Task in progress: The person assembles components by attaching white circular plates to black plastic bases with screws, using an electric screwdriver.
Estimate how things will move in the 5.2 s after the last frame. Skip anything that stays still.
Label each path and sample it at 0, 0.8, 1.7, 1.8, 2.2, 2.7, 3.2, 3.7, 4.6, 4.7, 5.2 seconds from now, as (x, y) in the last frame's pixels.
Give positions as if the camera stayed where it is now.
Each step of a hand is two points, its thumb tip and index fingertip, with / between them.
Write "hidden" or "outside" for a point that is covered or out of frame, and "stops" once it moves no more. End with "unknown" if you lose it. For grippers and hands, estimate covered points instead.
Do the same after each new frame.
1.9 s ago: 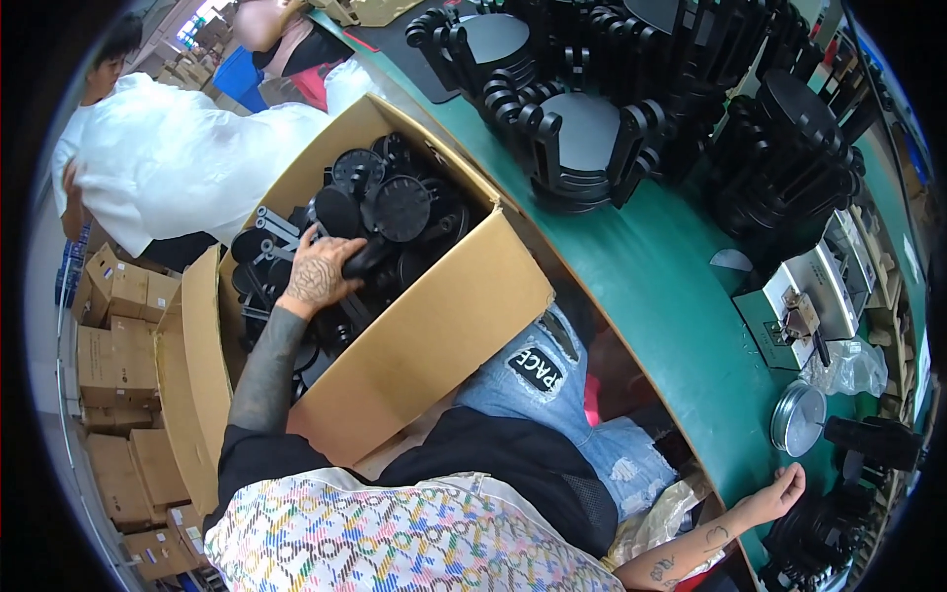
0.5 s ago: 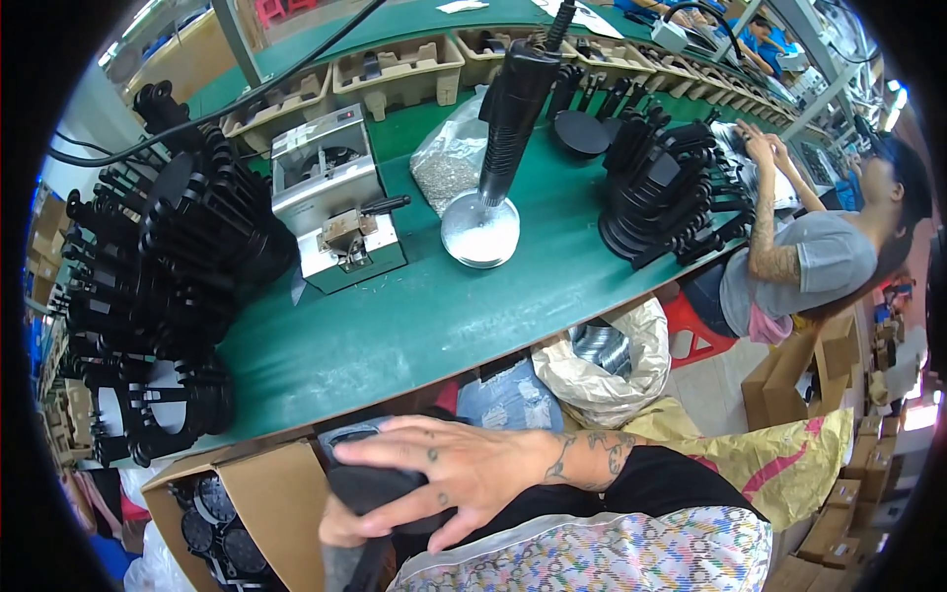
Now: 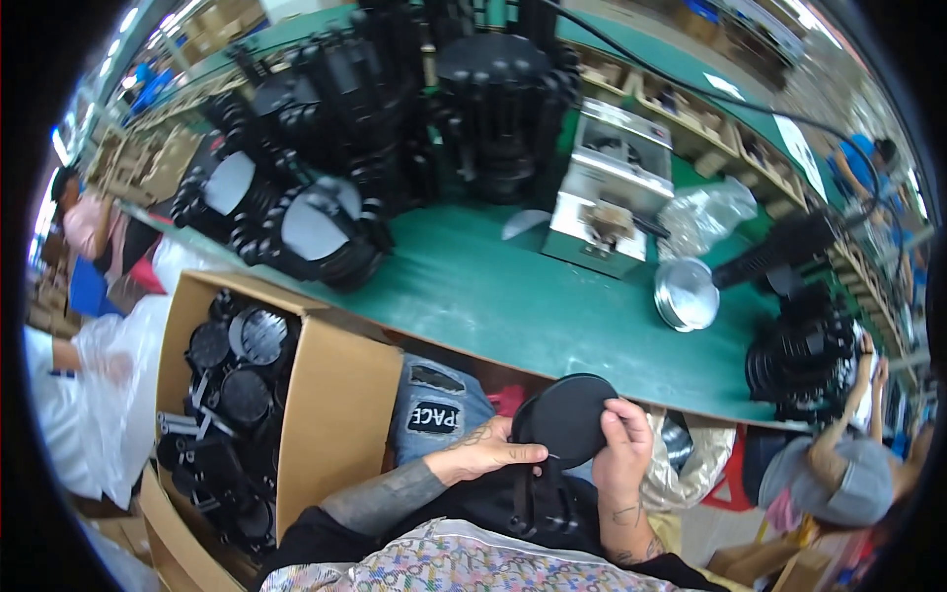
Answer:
black plastic base with arm: (571, 419) (695, 371) (677, 369) stops
black plastic base with arm: hidden (518, 432) (631, 396) (642, 377) (586, 357) (618, 356) stops
black plastic base with arm: hidden hidden (505, 407) (503, 414) (503, 413) (662, 364) (548, 343) (541, 335) stops
black plastic base with arm: hidden hidden hidden hidden hidden (473, 375) (461, 321) (468, 313) stops
white circular plate: hidden hidden hidden hidden hidden hidden hidden hidden (689, 289) (693, 296) (696, 376)
left hand: (545, 454)/(553, 443) (505, 438)/(512, 429) (487, 422)/(491, 414) (489, 430)/(486, 417) (476, 424)/(487, 412) (437, 442)/(440, 356) (458, 373)/(440, 315) (486, 370)/(468, 322) (624, 438)/(638, 384) (638, 434)/(652, 379) (645, 412)/(655, 363)
right hand: (605, 418)/(607, 406) (688, 369)/(691, 354) (642, 386)/(646, 361) (632, 380)/(644, 351) (582, 336)/(592, 322) (665, 355)/(658, 318) (532, 391)/(570, 326) (525, 373)/(581, 323) (676, 333)/(693, 310) (677, 335)/(690, 315) (703, 357)/(707, 347)

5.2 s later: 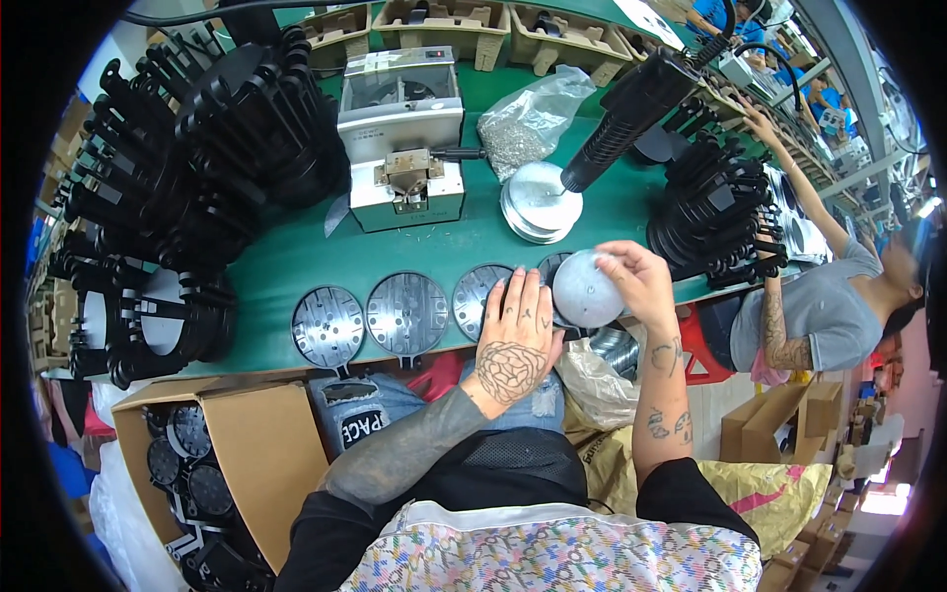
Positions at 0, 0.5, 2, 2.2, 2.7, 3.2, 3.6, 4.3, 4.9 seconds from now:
white circular plate: (587, 289) (570, 288) stops
white circular plate: hidden hidden (539, 202) (545, 203) (574, 232) (485, 295) (490, 301) stops
left hand: (559, 340)/(545, 288) (570, 338)/(561, 280) (512, 358)/(490, 298) (512, 358)/(490, 299) (510, 361)/(489, 303) (494, 363)/(479, 296) (493, 365)/(484, 305) (489, 364)/(486, 301) (426, 374)/(404, 330)
right hand: (598, 261)/(599, 249) (598, 291)/(602, 281) (552, 246)/(551, 233) (534, 236)/(582, 204) (565, 265)/(604, 218) (515, 340)/(517, 290) (510, 349)/(514, 297) (512, 323)/(530, 287) (541, 230)/(584, 190)

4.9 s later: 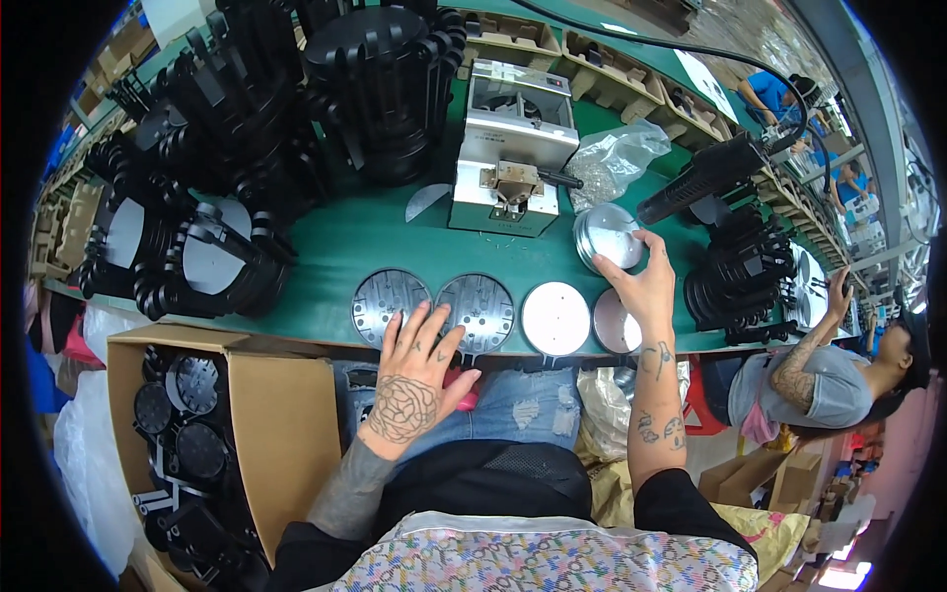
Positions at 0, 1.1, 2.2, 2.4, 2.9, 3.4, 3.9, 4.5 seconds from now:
white circular plate: (613, 237) (474, 312) stops
white circular plate: hidden (607, 236) (613, 239) (616, 244) (439, 314) (385, 309) stops
black electric screwdriver: (704, 178) (704, 178) (704, 178) (704, 178) (704, 178) (704, 178) (704, 178) (722, 201)
left hand: (471, 375)/(461, 329) (469, 375)/(457, 304) (406, 372)/(369, 314) (405, 372)/(370, 308) unknown
right hand: (597, 262)/(639, 235) (484, 366)/(500, 327) (600, 261)/(643, 239) (603, 271)/(646, 248) (459, 355)/(470, 291) (414, 329)/(410, 291) (437, 331)/(433, 284) (685, 207)/(688, 160)

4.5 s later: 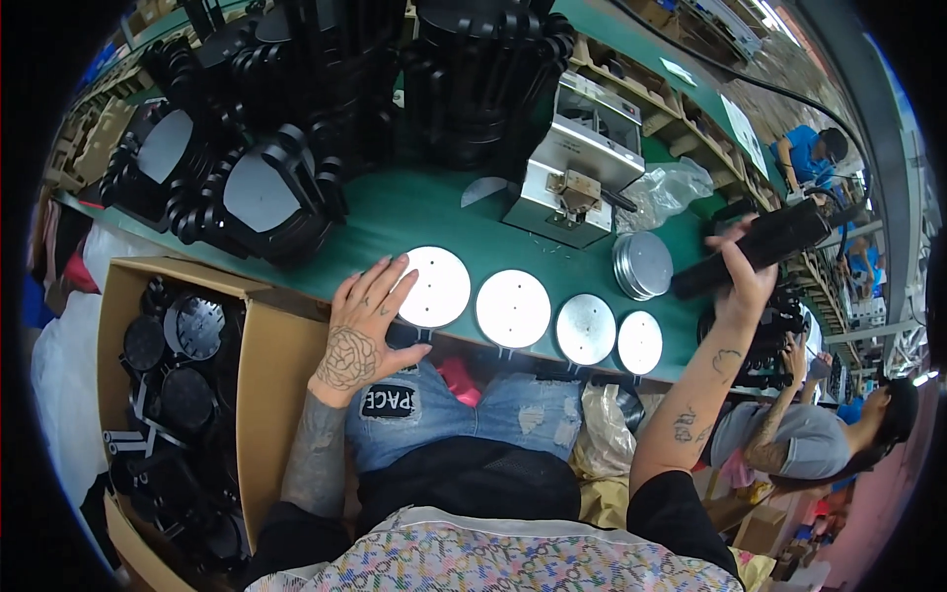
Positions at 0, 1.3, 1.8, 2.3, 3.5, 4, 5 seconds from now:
black electric screwdriver: (755, 247) (605, 265) (664, 162) (684, 291) (686, 172) (724, 283) (732, 329)
right hand: (725, 246)/(732, 205) (529, 278)/(563, 251) (614, 144)/(646, 137) (639, 288)/(667, 254) (630, 148)/(663, 141) (690, 267)/(715, 244) (697, 315)/(716, 309)

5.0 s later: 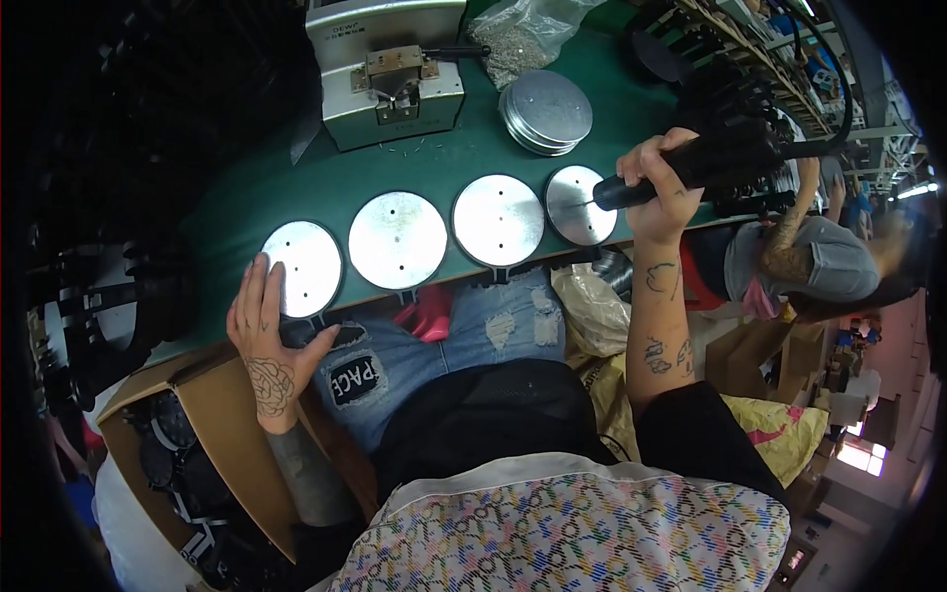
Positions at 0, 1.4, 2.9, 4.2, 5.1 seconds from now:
black plastic base with arm: (580, 209) hidden hidden (449, 284) hidden
black plastic base with arm: (497, 225) hidden hidden hidden (577, 220)
black plastic base with arm: (302, 274) (302, 274) (320, 267) hidden hidden
white circular plate: (580, 204) (580, 204) (580, 204) (459, 264) hidden
white circular plate: (302, 268) (302, 268) (319, 261) (416, 268) hidden
black electric screwdriver: (695, 163) outside (520, 71) (383, 1) (383, 1)
left hand: (325, 328)/(276, 265) (346, 326)/(296, 263) (365, 289)/(298, 268) (419, 298)/(403, 233) (530, 272)/(492, 200)
right hand: (640, 155)/(664, 140) (399, 9)/outside (453, 158)/(479, 76) (488, 299)/(458, 236) (595, 214)/(575, 196)

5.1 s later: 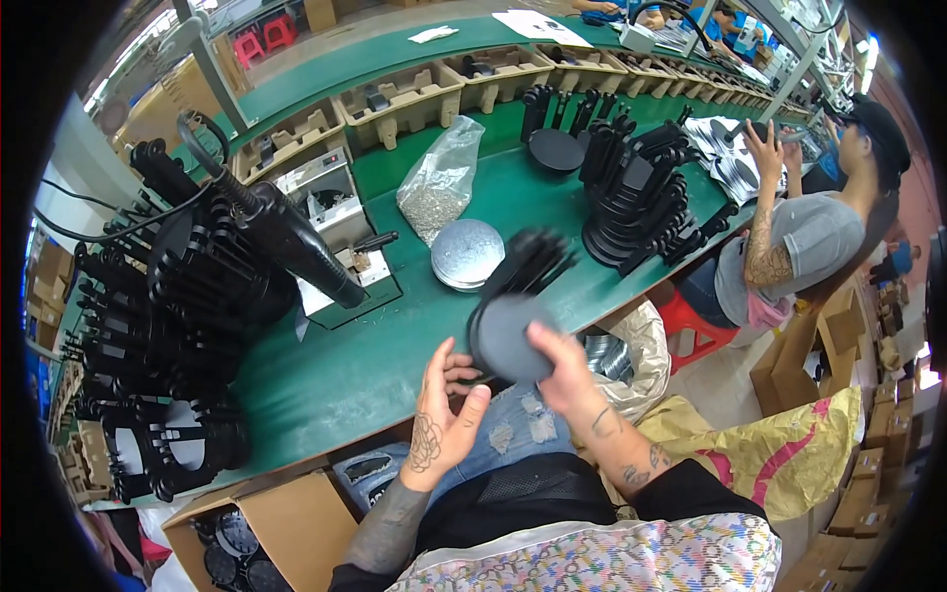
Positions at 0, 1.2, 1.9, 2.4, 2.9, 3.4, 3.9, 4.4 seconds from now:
black plastic base with arm: (512, 336) (504, 182) stops
left hand: (486, 389)/(446, 340) (460, 423)/(449, 401) (287, 578)/(250, 578) outside outside (297, 414)/(283, 377) (288, 433)/(278, 402) (246, 509)/(235, 488)
right hand: (532, 323)/(520, 311) (497, 211)/(516, 168) (549, 165)/(555, 158) (553, 161)/(557, 156) (553, 161)/(555, 157) (517, 182)/(525, 182) stops

